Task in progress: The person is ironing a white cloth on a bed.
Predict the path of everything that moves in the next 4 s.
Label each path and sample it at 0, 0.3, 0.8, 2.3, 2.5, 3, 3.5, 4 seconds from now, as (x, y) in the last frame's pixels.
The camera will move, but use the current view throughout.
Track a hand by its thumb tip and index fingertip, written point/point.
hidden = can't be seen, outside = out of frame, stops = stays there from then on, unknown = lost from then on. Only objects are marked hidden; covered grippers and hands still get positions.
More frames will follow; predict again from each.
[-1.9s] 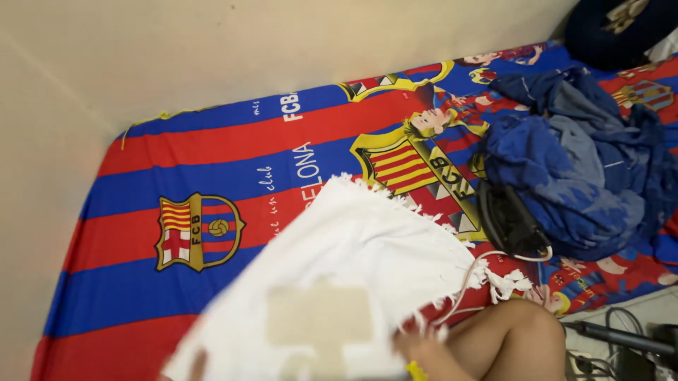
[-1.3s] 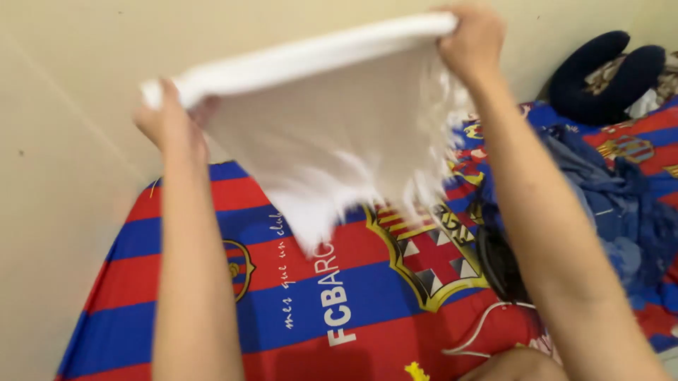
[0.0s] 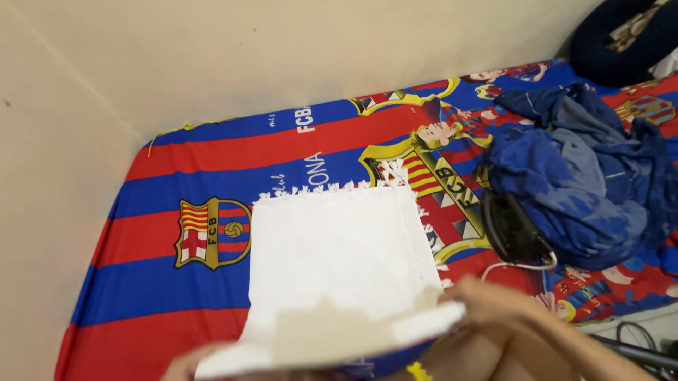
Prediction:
white fringed cloth: (341, 280) (330, 257) (335, 245) stops
black corded iron: (515, 231) (515, 231) (515, 231) (339, 238) (415, 220) (308, 267) (422, 256) (318, 259)
right hand: (450, 325)/(435, 311) (403, 215)/(404, 203) (332, 224)/(336, 206) (328, 214)/(337, 225) (404, 191)/(418, 204) (297, 248)/(307, 255) (410, 231)/(423, 239) (302, 257)/(322, 245)

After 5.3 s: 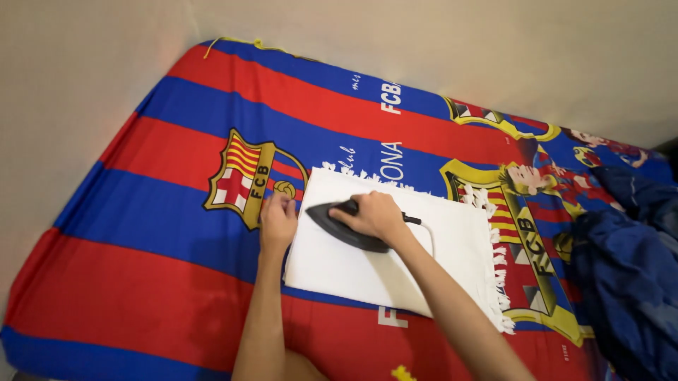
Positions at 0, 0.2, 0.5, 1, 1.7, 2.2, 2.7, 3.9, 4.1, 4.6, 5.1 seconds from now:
black corded iron: (352, 225) (353, 223) (343, 247) (339, 259) (470, 295) (473, 252) (523, 306) (544, 296) (464, 260) (438, 233) (459, 274)
left hand: (296, 204)/(290, 205) (308, 199)/(314, 194) (305, 200)/(311, 191) (311, 204)/(309, 191) (307, 216)/(299, 193) (320, 227)/(309, 208) (296, 224)/(274, 216) (424, 274)/(415, 248) (420, 276)/(400, 251) (420, 282)/(413, 253) (419, 237)/(416, 212)
right hand: (333, 210)/(359, 209) (333, 210)/(360, 208) (324, 239)/(347, 229) (319, 259)/(346, 249) (467, 265)/(498, 277) (474, 218)/(496, 231) (528, 275)/(547, 289) (530, 268)/(548, 276) (452, 249)/(466, 244) (422, 221)/(438, 220) (454, 244)/(467, 250)

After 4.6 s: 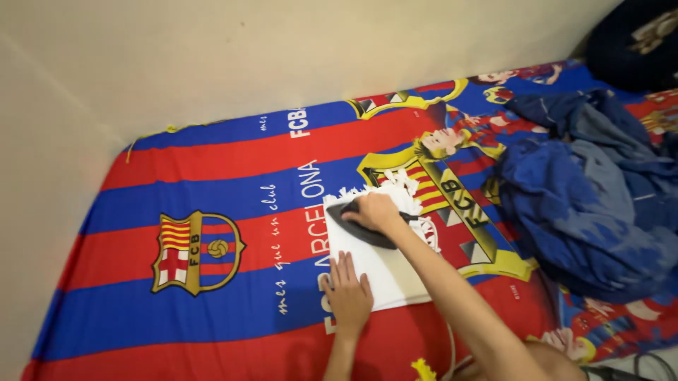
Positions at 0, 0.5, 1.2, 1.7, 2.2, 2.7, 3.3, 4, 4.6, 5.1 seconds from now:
black corded iron: (366, 224) (403, 250) (422, 236) (417, 240) (401, 236) (379, 218) (365, 229) (371, 238) (374, 230) (378, 251)
left hand: (363, 276)/(347, 253) (356, 233)/(345, 213) (354, 222)/(343, 202) (348, 226)/(340, 206) (349, 234)/(341, 212) (346, 235)/(336, 212) (339, 233)/(330, 211) (313, 234)/(302, 215) (312, 235)/(306, 217) (350, 221)/(327, 214)
right hand: (345, 221)/(364, 212) (387, 226)/(402, 225) (411, 211)/(430, 211) (404, 210)/(421, 212) (390, 209)/(405, 214) (367, 193)/(383, 198) (349, 204)/(363, 207) (356, 211)/(374, 215) (351, 227)/(375, 215) (357, 253)/(377, 244)

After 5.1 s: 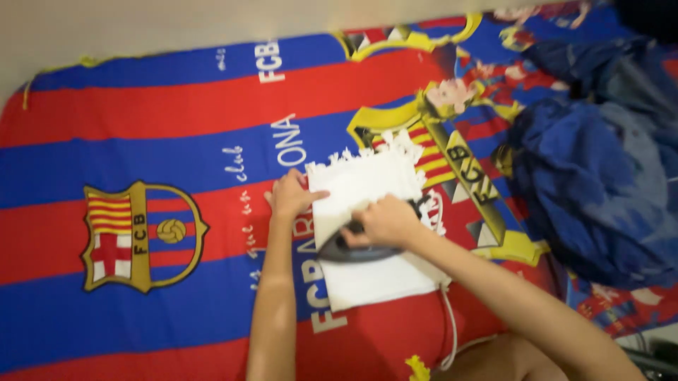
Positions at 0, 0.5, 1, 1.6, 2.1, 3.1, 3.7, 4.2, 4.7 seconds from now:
white fringed cloth: (373, 228) (373, 228) (373, 228) (373, 228) (305, 246) (314, 260) stops
black corded iron: (364, 240) (378, 291) (460, 256) (422, 190) (492, 236) (415, 235) (310, 202) (325, 217) (321, 230)
left hand: (329, 199)/(302, 189) (325, 197)/(297, 186) (346, 238)/(326, 215) (338, 242)/(307, 234) (253, 239)/(259, 226) (293, 242)/(274, 231) (275, 257)/(254, 247) (281, 254)/(244, 225) (268, 247)/(242, 223)
right hand: (341, 243)/(363, 231) (345, 310)/(378, 294) (432, 224)/(462, 230) (414, 156)/(433, 164) (484, 199)/(503, 209) (384, 218)/(404, 208) (288, 194)/(312, 179) (301, 211)/(325, 191) (301, 222)/(332, 207)

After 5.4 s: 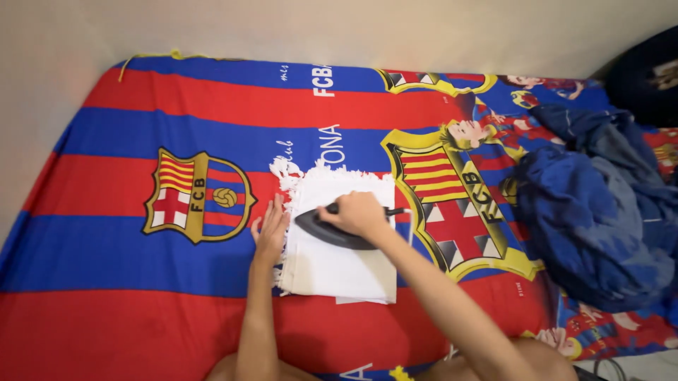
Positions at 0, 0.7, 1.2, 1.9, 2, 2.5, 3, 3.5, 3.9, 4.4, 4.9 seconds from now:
white fringed cloth: (339, 239) (339, 239) (339, 239) (339, 239) (339, 239) (339, 239) (357, 219) (370, 213) (449, 209) (345, 218) (327, 225)
black corded iron: (341, 226) (349, 242) (348, 259) (340, 273) (352, 270) (488, 257) (536, 278) stops
left hand: (289, 218)/(277, 196) (301, 222)/(278, 196) (298, 221)/(273, 194) (293, 221)/(270, 193) (292, 220)/(269, 192) (307, 258)/(289, 212) (320, 252)/(323, 243) (354, 278)/(346, 247) (303, 221)/(322, 200) (251, 183)/(214, 167) (256, 205)/(233, 203)
right hand: (319, 211)/(346, 213) (325, 234)/(351, 236) (319, 253)/(344, 254) (298, 284)/(325, 276) (316, 280)/(344, 276) (469, 229)/(492, 241) (355, 275)/(379, 238) (436, 194)/(430, 192) (528, 178)/(522, 171) (450, 143)/(468, 137) (382, 161)/(376, 149)

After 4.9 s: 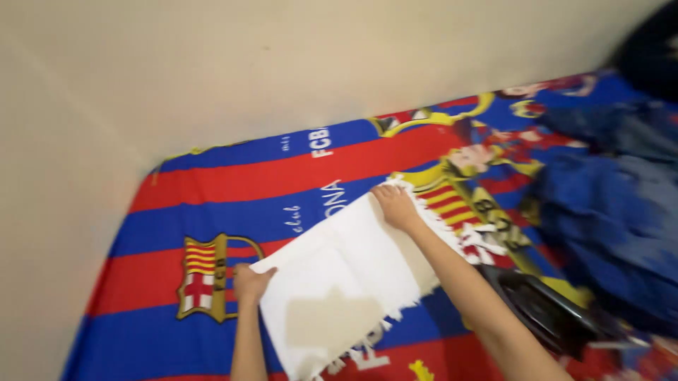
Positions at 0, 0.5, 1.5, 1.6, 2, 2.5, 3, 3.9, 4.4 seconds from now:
white fringed cloth: (341, 277) (320, 194) (338, 287) stops
black corded iron: (538, 310) (538, 310) (505, 320) (492, 324) (335, 293) (370, 274) (354, 259) (417, 300) (438, 283)
left hand: (273, 268)/(252, 270) (214, 204)/(209, 199) (294, 286)/(281, 263) (286, 280)/(271, 261) (289, 276)/(276, 259) (280, 276)/(267, 259) (278, 275)/(265, 258) (280, 281)/(269, 261) (281, 282)/(272, 261)
right hand: (384, 203)/(377, 192) (415, 148)/(423, 138) (484, 284)/(496, 280) (467, 283)/(484, 286) (329, 266)/(342, 265) (367, 247)/(380, 255) (354, 232)/(368, 234) (418, 280)/(437, 278) (437, 259)/(455, 254)

